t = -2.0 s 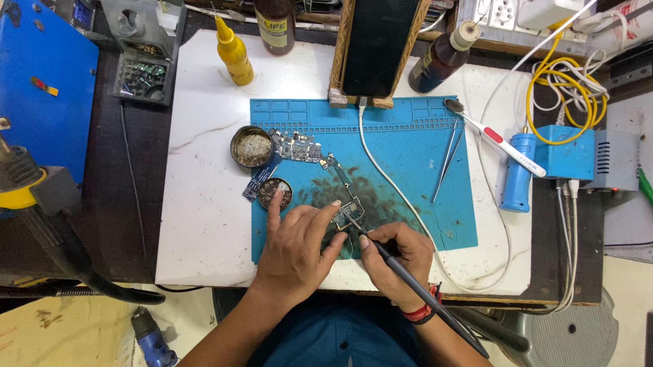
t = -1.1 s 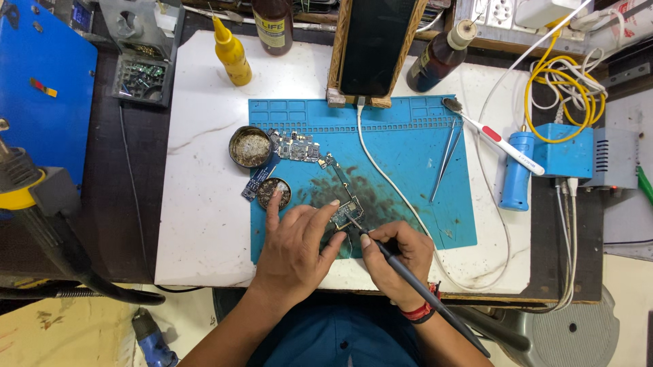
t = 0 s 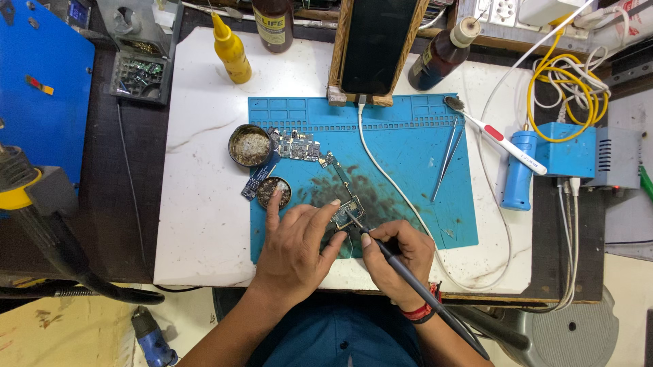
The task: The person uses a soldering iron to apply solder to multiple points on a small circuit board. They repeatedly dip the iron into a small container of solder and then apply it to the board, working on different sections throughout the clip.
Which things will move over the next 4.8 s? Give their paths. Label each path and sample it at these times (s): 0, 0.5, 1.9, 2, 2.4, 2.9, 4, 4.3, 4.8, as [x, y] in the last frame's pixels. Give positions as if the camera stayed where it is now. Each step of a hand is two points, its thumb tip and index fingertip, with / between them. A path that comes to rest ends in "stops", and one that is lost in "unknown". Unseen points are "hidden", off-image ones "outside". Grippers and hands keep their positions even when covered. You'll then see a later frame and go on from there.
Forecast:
dark soldering iron: [407, 276] [408, 276] [409, 271] [409, 271] [401, 272] [402, 270] stops
small green circuit board with a long narrow arm: [348, 211] [349, 211] [344, 225] [344, 225] [337, 216] [333, 211] stops
left hand: [344, 237]/[334, 200] [344, 237]/[334, 200] [316, 237]/[331, 210] [323, 231]/[323, 208] [334, 237]/[327, 199] [334, 232]/[324, 195] stops
right hand: [367, 235]/[373, 235] [366, 235]/[373, 233] [379, 232]/[389, 226] [381, 232]/[391, 225] [364, 237]/[372, 229] [358, 234]/[365, 230] stops

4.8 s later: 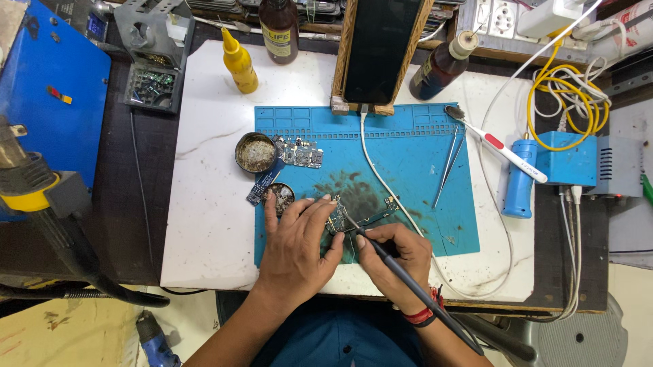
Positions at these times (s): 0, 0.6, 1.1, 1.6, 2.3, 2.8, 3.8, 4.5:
dark soldering iron: [403, 274] [414, 271] [405, 274] [404, 272] [404, 272] [404, 274] [435, 267] [409, 277]
left hand: [340, 238]/[332, 204] [331, 230]/[326, 203] [341, 236]/[331, 198] [342, 236]/[332, 197] [342, 237]/[332, 199] [341, 237]/[332, 199] [338, 225]/[354, 196] [345, 248]/[340, 228]
right hand: [362, 240]/[369, 235] [385, 228]/[394, 221] [363, 238]/[368, 234] [360, 239]/[366, 235] [362, 238]/[369, 233] [361, 239]/[367, 234] [396, 233]/[401, 231] [367, 242]/[374, 240]

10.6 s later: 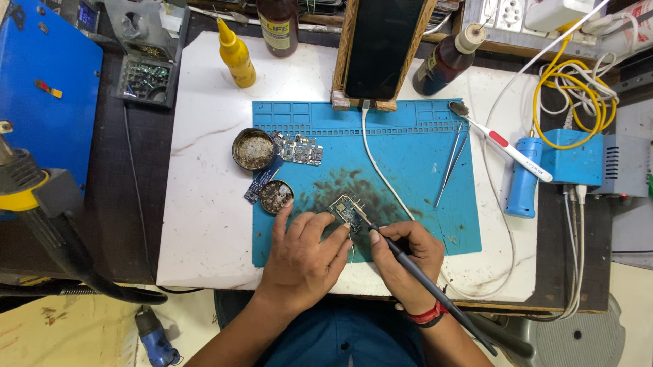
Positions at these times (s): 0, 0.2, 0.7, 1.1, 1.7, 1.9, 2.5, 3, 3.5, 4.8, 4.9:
dark soldering iron: [416, 273] [416, 273] [416, 274] [415, 274] [416, 273] [416, 273] [416, 272] [420, 277] [427, 279] [436, 273] [433, 274]
small green circuit board with a long narrow arm: [347, 210] [347, 210] [347, 210] [347, 210] [348, 209] [347, 210] [348, 210] [355, 212] [362, 215] [358, 217] [359, 220]
left hand: [348, 247]/[345, 227] [349, 247]/[345, 228] [348, 246]/[344, 226] [348, 246]/[344, 227] [348, 246]/[344, 227] [348, 245]/[345, 226] [348, 245]/[345, 226] [352, 246]/[352, 225] [357, 247]/[358, 226] [368, 243]/[344, 198] [368, 242]/[349, 202]
right hand: [376, 234]/[382, 233] [375, 233]/[382, 234] [377, 234]/[383, 234] [376, 234]/[383, 234] [376, 233]/[383, 233] [375, 235]/[381, 234] [375, 233]/[381, 232] [379, 231]/[386, 230] [384, 231]/[391, 234] [390, 232]/[396, 230] [390, 234]/[396, 231]

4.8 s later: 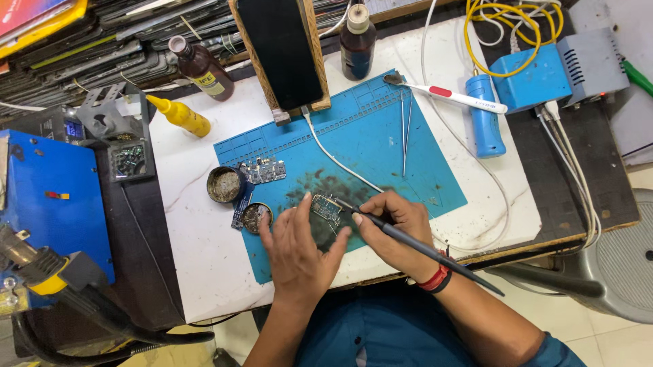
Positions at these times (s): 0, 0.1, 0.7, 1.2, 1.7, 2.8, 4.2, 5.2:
dark soldering iron: [413, 243] [410, 245] [400, 244] [392, 240] [394, 238] [402, 239] [400, 223] [401, 228]
small green circuit board with a long narrow arm: [326, 210] [328, 212] [325, 215] [320, 214] [320, 216] [321, 208] [323, 196] [326, 197]
left hand: [346, 232]/[305, 197] [345, 230]/[310, 199] [340, 237]/[303, 202] [337, 234]/[301, 198] [334, 235]/[300, 201] [333, 226]/[306, 192] [334, 217]/[306, 185] [336, 219]/[310, 186]
right hand: [359, 216]/[365, 212] [359, 218]/[365, 214] [352, 221]/[360, 217] [351, 220]/[358, 215] [350, 217]/[356, 215] [353, 214]/[359, 210] [352, 199]/[360, 194] [353, 202]/[361, 201]

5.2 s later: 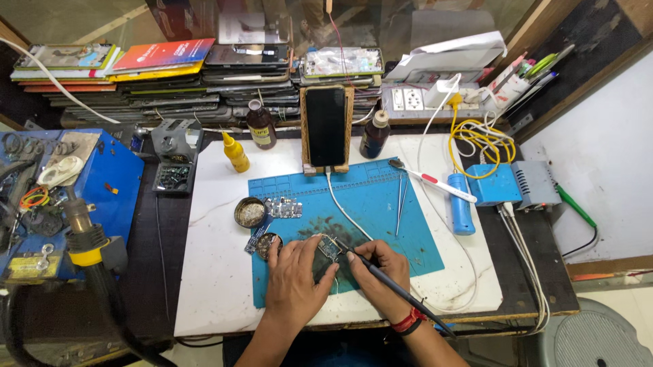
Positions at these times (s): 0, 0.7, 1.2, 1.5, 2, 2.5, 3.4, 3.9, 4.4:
dark soldering iron: [389, 282] [387, 283] [388, 284] [386, 283] [386, 286] [390, 275] [386, 261] [387, 265] [380, 262]
small green circuit board with a long narrow arm: [330, 248] [329, 250] [330, 251] [329, 250] [328, 250] [328, 244] [325, 230] stops
left hand: [335, 268]/[318, 236] [335, 270]/[318, 237] [334, 270]/[318, 237] [333, 270]/[317, 238] [333, 271]/[317, 238] [332, 261]/[319, 229] [328, 248]/[317, 217] stops
right hand: [351, 254]/[357, 255] [351, 257]/[357, 256] [351, 256]/[357, 255] [351, 257]/[356, 257] [350, 257]/[356, 256] [356, 251]/[359, 248] [347, 236]/[353, 235] stops

